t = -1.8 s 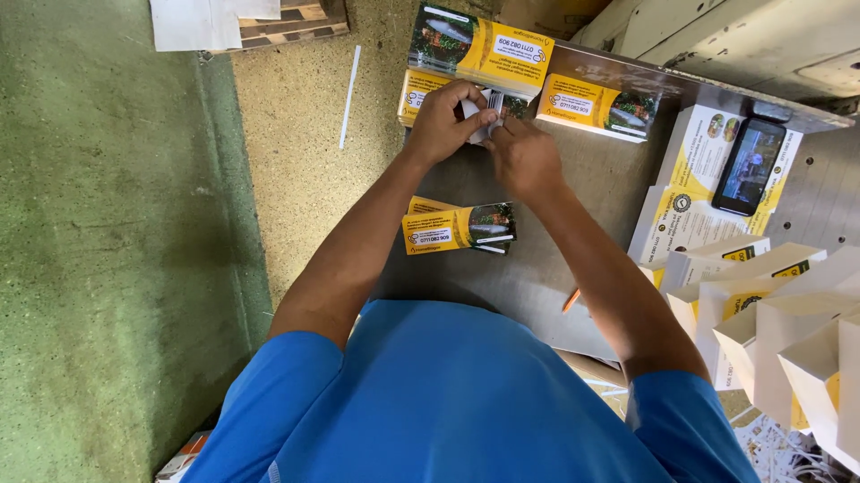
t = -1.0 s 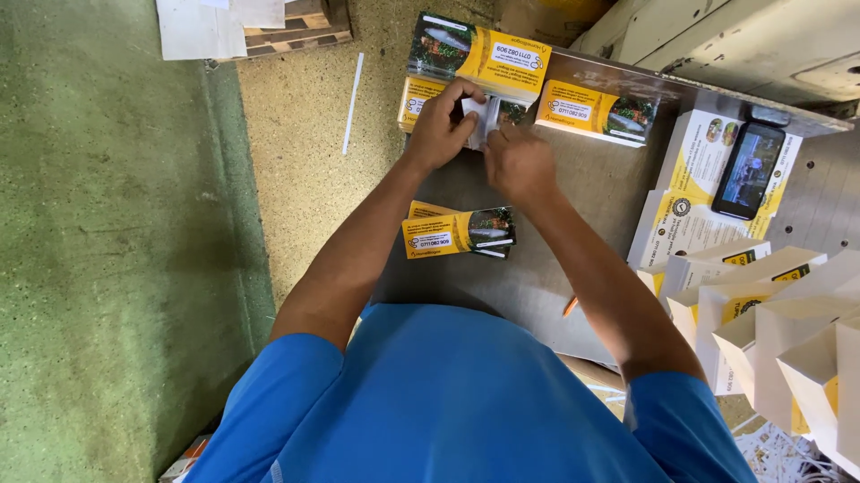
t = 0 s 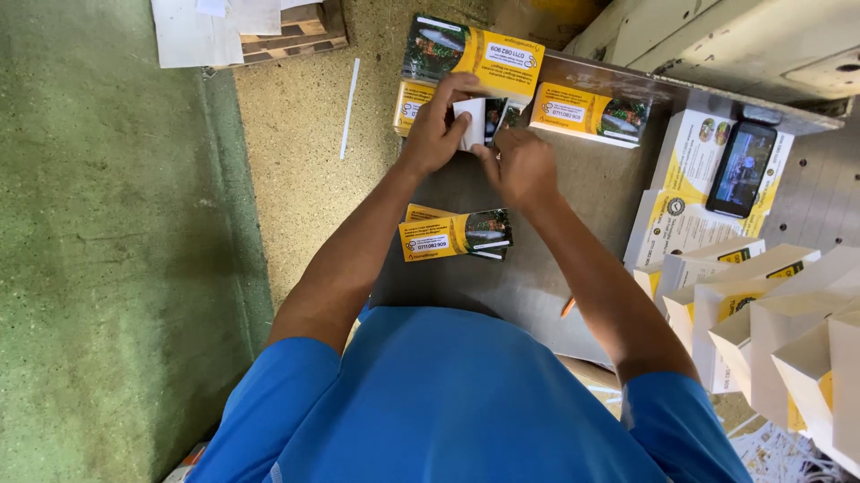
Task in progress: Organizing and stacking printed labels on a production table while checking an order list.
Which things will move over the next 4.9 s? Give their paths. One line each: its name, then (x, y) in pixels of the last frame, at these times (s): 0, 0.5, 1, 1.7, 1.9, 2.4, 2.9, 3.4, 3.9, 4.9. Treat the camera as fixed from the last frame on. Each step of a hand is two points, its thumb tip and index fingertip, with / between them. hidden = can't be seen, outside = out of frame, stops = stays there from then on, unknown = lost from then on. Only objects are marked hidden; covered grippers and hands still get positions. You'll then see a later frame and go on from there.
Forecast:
left hand: (468, 118)/(475, 81) (482, 120)/(473, 111) (483, 119)/(474, 108) (479, 119)/(471, 109) (480, 118)/(471, 109) (466, 112)/(480, 107) (481, 118)/(474, 112) (467, 111)/(481, 95) (479, 114)/(475, 107) (481, 116)/(475, 112)

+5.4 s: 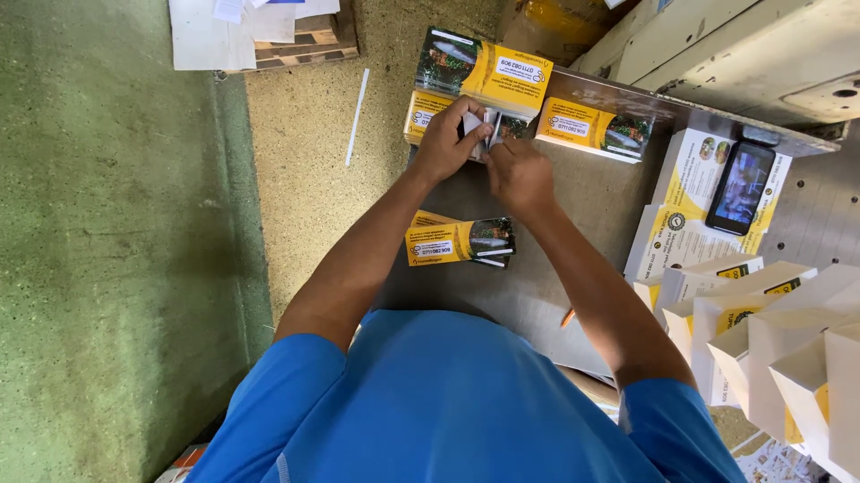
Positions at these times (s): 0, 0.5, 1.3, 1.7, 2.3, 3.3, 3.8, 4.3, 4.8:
small batch of yellow printed labels: (472, 126) (471, 125) (473, 125) (472, 127) (476, 128) (476, 126) (479, 126) (492, 231) (460, 232)
left hand: (488, 124)/(485, 115) (490, 123)/(483, 122) (484, 122)/(482, 110) (485, 122)/(495, 122) (482, 123)/(496, 121) (485, 122)/(485, 119) (476, 129)/(494, 109) (443, 231)/(443, 211) (424, 227)/(415, 207)
right hand: (486, 156)/(498, 167) (484, 151)/(491, 157) (486, 152)/(506, 169) (506, 164)/(517, 162) (502, 150)/(507, 166) (493, 147)/(509, 160) (505, 133)/(503, 130) (532, 240)/(538, 232) (502, 244)/(515, 245)

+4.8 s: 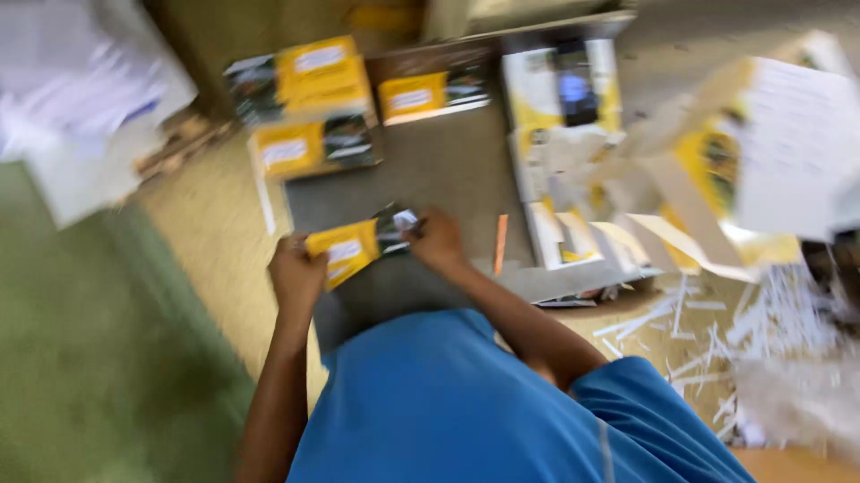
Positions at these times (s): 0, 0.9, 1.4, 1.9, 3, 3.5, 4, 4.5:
left hand: (323, 253)/(306, 240) (381, 284)/(369, 252) (382, 287)/(367, 257) (376, 283)/(365, 257) (340, 156)/(341, 143) (340, 160)/(341, 145) (342, 160)/(341, 147) (338, 158)/(335, 138)
right hand: (404, 233)/(417, 228) (405, 236)/(423, 232) (407, 236)/(425, 231) (402, 234)/(420, 228) (366, 160)/(375, 170) (365, 159)/(376, 166) (366, 152)/(373, 159) (355, 158)/(374, 166)

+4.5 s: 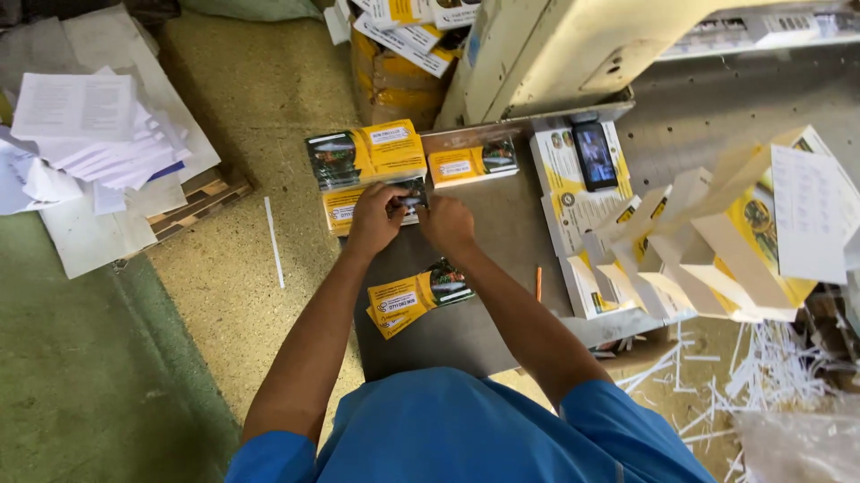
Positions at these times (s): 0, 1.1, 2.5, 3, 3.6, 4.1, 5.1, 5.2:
left hand: (406, 210)/(408, 193) (399, 191)/(393, 181) (397, 191)/(392, 185) (395, 194)/(390, 199) stops
right hand: (418, 211)/(432, 218) (406, 218)/(413, 221) (404, 218)/(414, 222) (429, 196)/(430, 187) (421, 205)/(428, 193) (408, 199)/(409, 191) (407, 194)/(407, 191) (412, 192)/(410, 189)

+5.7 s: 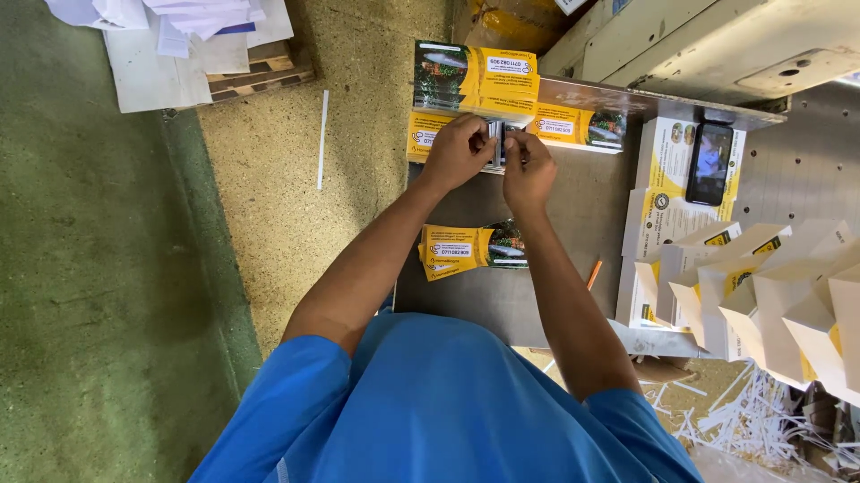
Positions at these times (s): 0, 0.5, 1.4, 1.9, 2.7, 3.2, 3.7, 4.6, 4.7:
small batch of yellow printed labels: (468, 138) (467, 139) (468, 139) (468, 139) (469, 138) (468, 138) (465, 139) (488, 238) (491, 240)
left hand: (496, 138)/(484, 141) (495, 140)/(483, 142) (494, 138)/(484, 141) (495, 137)/(485, 139) (495, 135)/(487, 139) (496, 132)/(488, 138) (494, 131)/(491, 137) (450, 289)/(459, 214) (450, 294)/(464, 217)
right hand: (515, 139)/(509, 135) (513, 140)/(510, 136) (515, 140)/(512, 136) (507, 142)/(513, 136) (513, 143)/(513, 137) (509, 143)/(513, 137) (507, 139)/(511, 139) (525, 245)/(540, 236) (520, 247)/(543, 231)

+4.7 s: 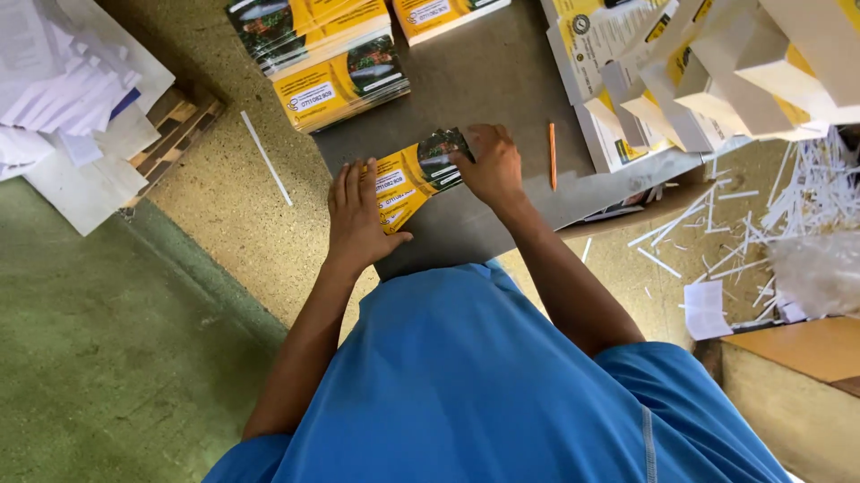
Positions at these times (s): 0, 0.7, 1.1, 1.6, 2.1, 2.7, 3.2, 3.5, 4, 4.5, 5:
stack of yellow printed labels: (418, 186) (413, 192) (415, 188) (382, 211) (407, 240) (473, 191) (468, 187) (474, 185) (523, 223) (664, 235) (696, 220)
left hand: (407, 239)/(371, 161) (396, 223)/(382, 178) (411, 236)/(369, 156) (360, 220)/(358, 217) (374, 233)/(380, 239) (454, 226)/(416, 187) (455, 213)/(405, 190) (458, 211)/(415, 193) (505, 251)/(462, 222) (659, 252)/(632, 238) (696, 232)/(648, 229)
right hand: (452, 158)/(465, 129) (443, 182)/(426, 164) (435, 204)/(442, 121) (412, 195)/(425, 173) (463, 217)/(474, 232) (518, 203)/(525, 143) (498, 192)/(514, 136) (501, 187)/(523, 140) (560, 222)/(562, 174) (697, 217)/(682, 194) (735, 219)/(721, 201)

